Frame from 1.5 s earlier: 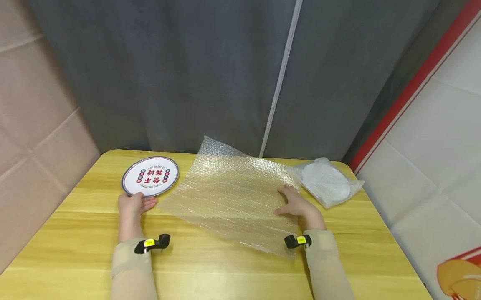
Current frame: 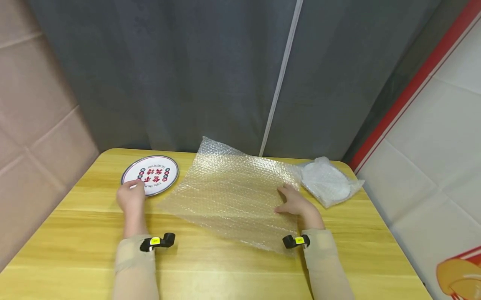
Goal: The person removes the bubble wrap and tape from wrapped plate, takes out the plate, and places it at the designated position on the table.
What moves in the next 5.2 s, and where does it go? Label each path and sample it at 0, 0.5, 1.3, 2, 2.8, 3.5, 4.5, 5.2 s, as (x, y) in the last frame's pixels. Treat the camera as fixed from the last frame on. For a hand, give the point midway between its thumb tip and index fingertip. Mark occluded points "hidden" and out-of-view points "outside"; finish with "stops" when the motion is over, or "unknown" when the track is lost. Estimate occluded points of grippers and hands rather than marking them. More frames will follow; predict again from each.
left hand: (136, 183) (152, 175) (178, 171) (212, 174) (253, 179) (282, 185) (303, 188) (311, 187)
right hand: (277, 199) (278, 196) (295, 182) (318, 181) (350, 188) (357, 193) (352, 193) (345, 194)

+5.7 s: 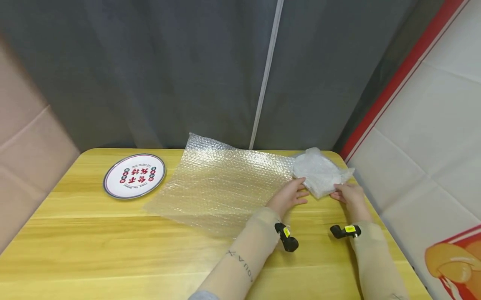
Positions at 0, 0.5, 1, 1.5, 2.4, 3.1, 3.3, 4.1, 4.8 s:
white plate with dark rim: (319, 172) (320, 173) (324, 171) (326, 168) (325, 167) (313, 166) (310, 167) (293, 169) (275, 170)
small whitish bubble wrap sheet: (319, 173) (320, 173) (324, 172) (326, 169) (324, 168) (313, 168) (309, 169) (293, 171) (274, 172)
left hand: (305, 180) (308, 181) (311, 182) (312, 179) (306, 180) (292, 182) (288, 183) (273, 185) (257, 186)
right hand: (337, 186) (339, 188) (343, 189) (346, 186) (348, 185) (336, 184) (332, 185) (316, 187) (299, 187)

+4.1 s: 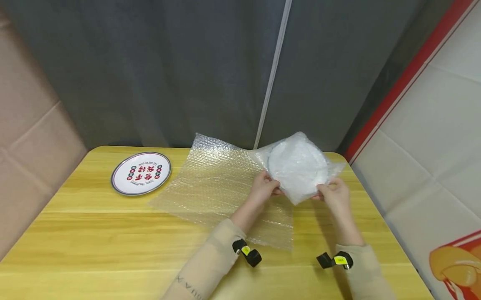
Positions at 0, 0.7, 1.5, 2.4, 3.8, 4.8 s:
white plate with dark rim: (298, 167) (280, 168) (260, 171) (248, 173) (244, 178) (243, 179)
small whitish bubble wrap sheet: (298, 168) (279, 170) (260, 173) (247, 175) (243, 179) (242, 181)
left hand: (278, 183) (261, 185) (242, 189) (230, 191) (224, 196) (224, 197)
right hand: (322, 186) (304, 186) (284, 189) (272, 190) (266, 195) (265, 195)

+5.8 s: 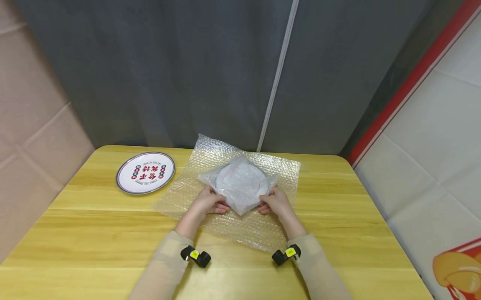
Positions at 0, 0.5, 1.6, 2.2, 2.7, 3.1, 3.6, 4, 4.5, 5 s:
right hand: (262, 198) (264, 200) (266, 192) (257, 183) (244, 178) (234, 178) (228, 179) (226, 183) (226, 186) (225, 190)

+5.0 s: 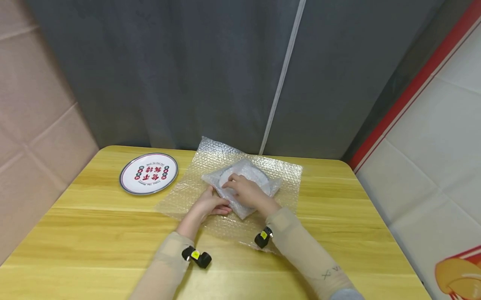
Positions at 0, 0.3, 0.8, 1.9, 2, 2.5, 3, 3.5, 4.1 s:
right hand: (228, 192) (228, 193) (232, 194) (234, 195) (234, 195) (235, 192) (244, 195) (255, 197) (265, 185)

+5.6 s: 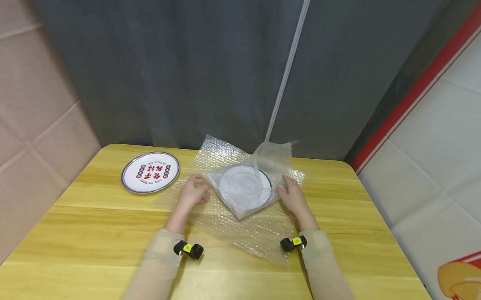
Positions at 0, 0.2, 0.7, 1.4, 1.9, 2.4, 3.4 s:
left hand: (205, 182) (204, 180) (207, 180) (204, 186) (206, 179) (206, 177) (210, 169)

